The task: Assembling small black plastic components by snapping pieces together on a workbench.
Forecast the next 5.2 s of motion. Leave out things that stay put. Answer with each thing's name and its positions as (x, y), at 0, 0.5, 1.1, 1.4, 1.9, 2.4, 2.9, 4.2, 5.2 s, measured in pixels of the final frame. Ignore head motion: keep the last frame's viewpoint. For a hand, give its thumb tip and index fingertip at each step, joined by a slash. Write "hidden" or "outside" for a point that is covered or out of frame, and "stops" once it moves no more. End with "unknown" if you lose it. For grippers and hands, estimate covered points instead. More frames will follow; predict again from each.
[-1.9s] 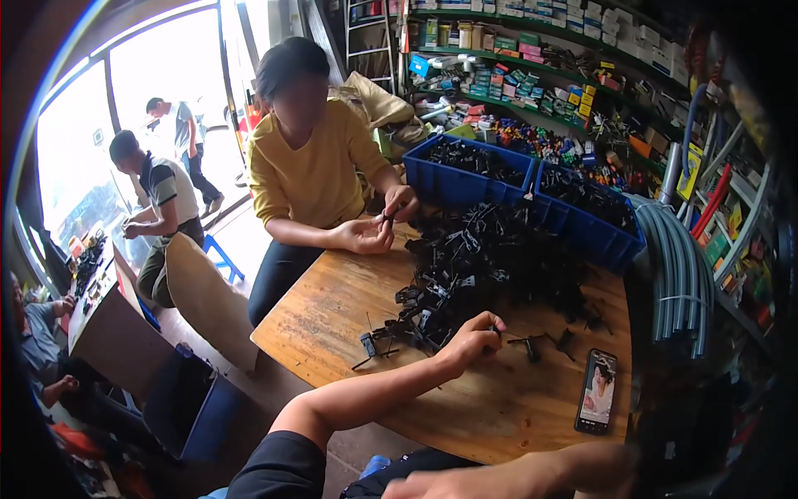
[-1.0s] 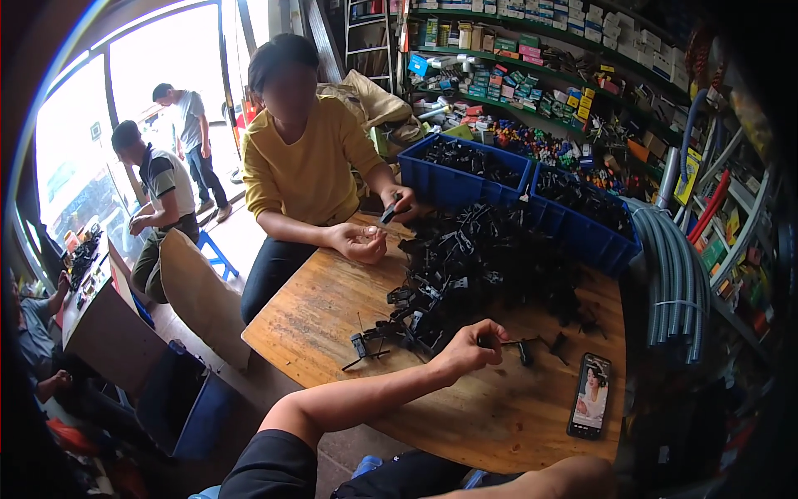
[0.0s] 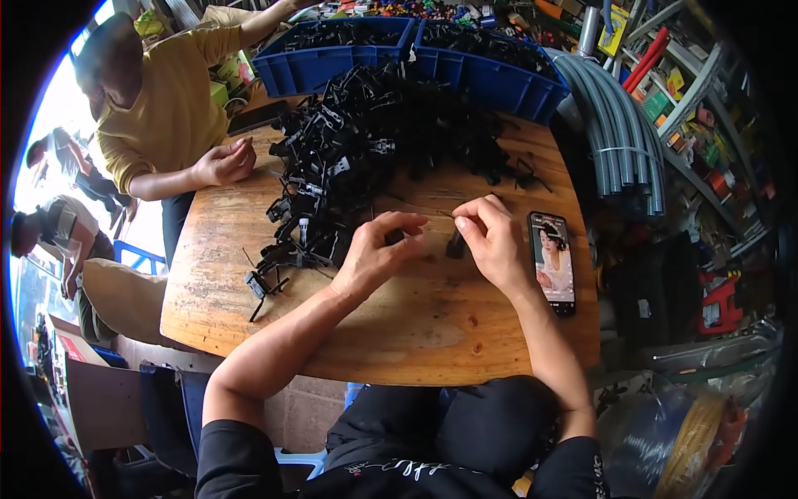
handful of black plastic parts: (394, 236) (410, 247) (404, 243) (410, 250) (393, 225) (395, 225) (398, 225) (403, 235) (401, 240)
black plastic clip with sprue: (456, 243) (447, 232) (428, 236) (433, 241) (420, 238) (436, 248) hidden hidden hidden
black plastic clip with sprue: (496, 207) (496, 207) (496, 207) (496, 207) (496, 207) (496, 207) hidden (450, 238) (438, 241)
left hand: (421, 239)/(425, 221) (441, 249)/(443, 248) (435, 245)/(431, 241) (433, 251)/(428, 237) (421, 220)/(422, 226) (442, 241)/(440, 246) (423, 228)/(412, 225) (438, 246)/(428, 237) (432, 252)/(422, 239)
right hand: (461, 219)/(461, 213) (463, 211)/(464, 207) (443, 236)/(446, 229) (449, 235)/(443, 234) (440, 266)/(436, 214) (441, 255)/(442, 229) (475, 237)/(471, 195) (473, 220)/(467, 207) (456, 239)/(451, 232)

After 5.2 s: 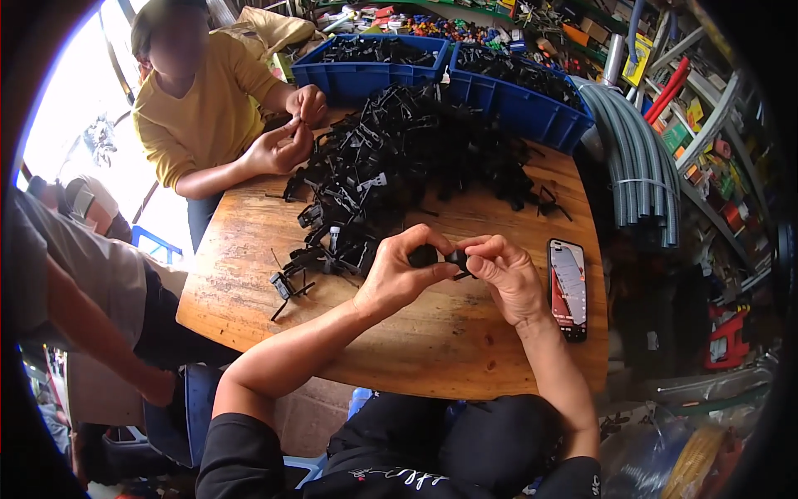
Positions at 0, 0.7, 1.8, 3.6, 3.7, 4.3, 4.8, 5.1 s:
handful of black plastic parts: (423, 256) (407, 239) (372, 208) (424, 262) (426, 265) (409, 244) (424, 253) (461, 229)
left hand: (452, 269)/(443, 257) (440, 247)/(434, 244) (388, 192)/(376, 183) (450, 266)/(446, 249) (451, 267)/(448, 250) (444, 246)/(443, 250) (453, 261)/(447, 258) (480, 295)/(473, 240)
right hand: (475, 259)/(471, 251) (458, 281)/(454, 246) (406, 221)/(399, 204) (467, 251)/(461, 250) (468, 252)/(463, 251) (448, 270)/(454, 232) (451, 267)/(454, 253) (459, 253)/(432, 246)

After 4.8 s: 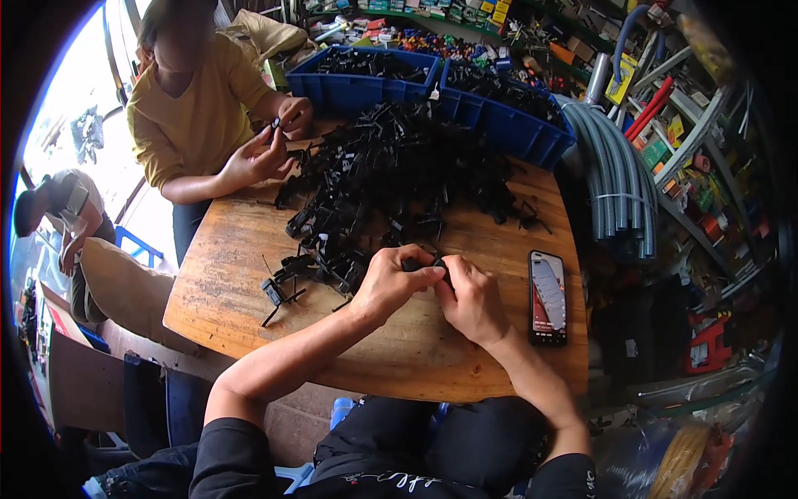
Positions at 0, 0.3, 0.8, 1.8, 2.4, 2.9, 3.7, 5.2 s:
handful of black plastic parts: (413, 264) (447, 242) (494, 211) hidden hidden hidden hidden hidden
small bunch of black plastic clips: hidden hidden hidden hidden (450, 255) (441, 259) (435, 263) (401, 250)
left hand: (440, 272)/(434, 269) (466, 304)/(461, 252) (442, 278)/(445, 232) (440, 303)/(456, 291) (435, 262)/(431, 257) (432, 266)/(434, 250) (430, 256)/(431, 263) (433, 254)/(428, 247)
right hand: (438, 278)/(441, 264) (446, 264)/(420, 258) (512, 182)/(486, 184) (430, 270)/(420, 254) (465, 240)/(470, 226) (451, 256)/(442, 250) (436, 273)/(440, 240) (449, 247)/(444, 232)

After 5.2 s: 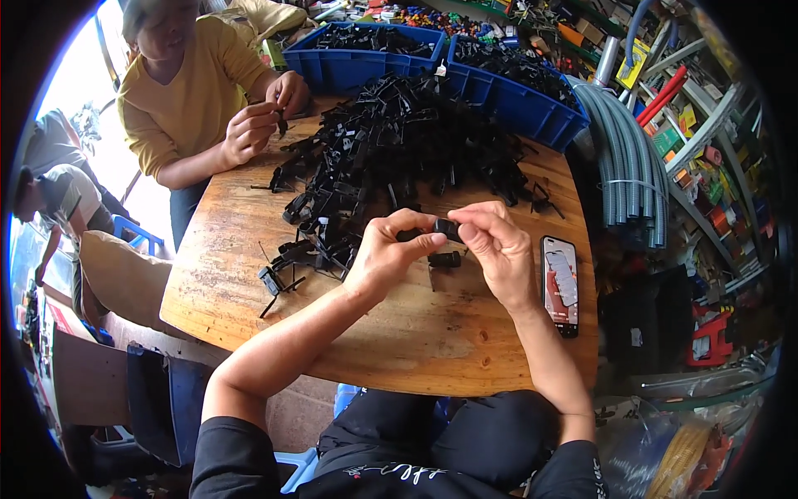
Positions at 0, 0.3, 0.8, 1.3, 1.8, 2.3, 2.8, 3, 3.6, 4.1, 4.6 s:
small bunch of black plastic clips: (409, 233) (412, 243) (414, 243) (417, 242) (418, 243) (399, 225) (421, 254) (411, 237) (415, 241) (416, 241) (421, 251)
black plastic clip with sprue: (444, 259) (444, 259) (444, 259) (444, 259) (444, 259) (448, 251) (453, 242) (445, 229) (449, 239) (449, 242) (451, 248)
left hand: (443, 238)/(438, 230) (443, 247)/(438, 227) (426, 210)/(427, 218) (448, 245)/(442, 241) (448, 245)/(440, 243) (403, 201)/(400, 201) (459, 260)/(456, 252) (446, 239)/(444, 232) (444, 247)/(440, 226) (443, 248)/(440, 230) (442, 254)/(441, 234)
right hand: (461, 231)/(456, 215) (458, 233)/(450, 229) (446, 254)/(447, 214) (445, 252)/(446, 224) (445, 254)/(447, 225) (442, 263)/(429, 252) (470, 223)/(477, 212) (459, 230)/(463, 221) (468, 223)/(458, 220) (465, 224)/(457, 224) (461, 233)/(459, 237)

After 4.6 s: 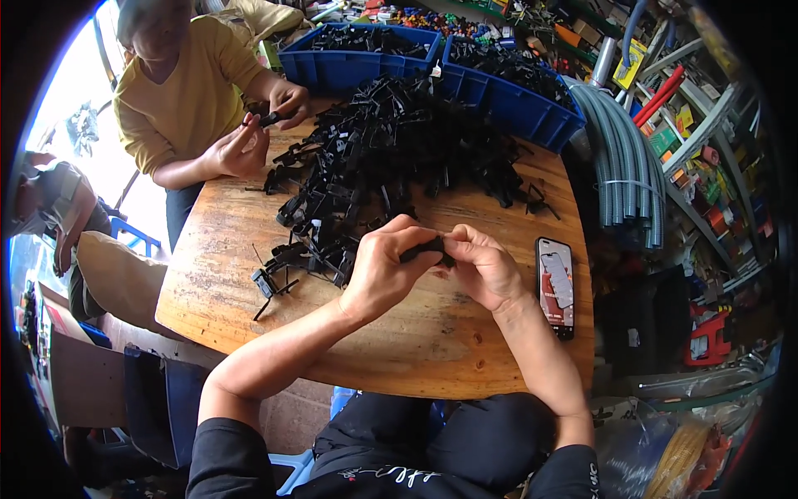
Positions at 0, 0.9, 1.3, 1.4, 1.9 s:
small bunch of black plastic clips: (411, 253) (408, 244) (384, 197) (379, 195) (382, 213)
black plastic clip with sprue: (441, 251) (430, 235) hidden hidden hidden
left hand: (433, 257)/(432, 236) (437, 243)/(429, 241) (378, 180)/(386, 184) (355, 167)/(374, 172) (362, 176)/(398, 171)
right hand: (452, 235)/(450, 239) (433, 248)/(441, 231) (418, 139)/(427, 101) (410, 114)/(427, 84) (457, 241)/(457, 227)

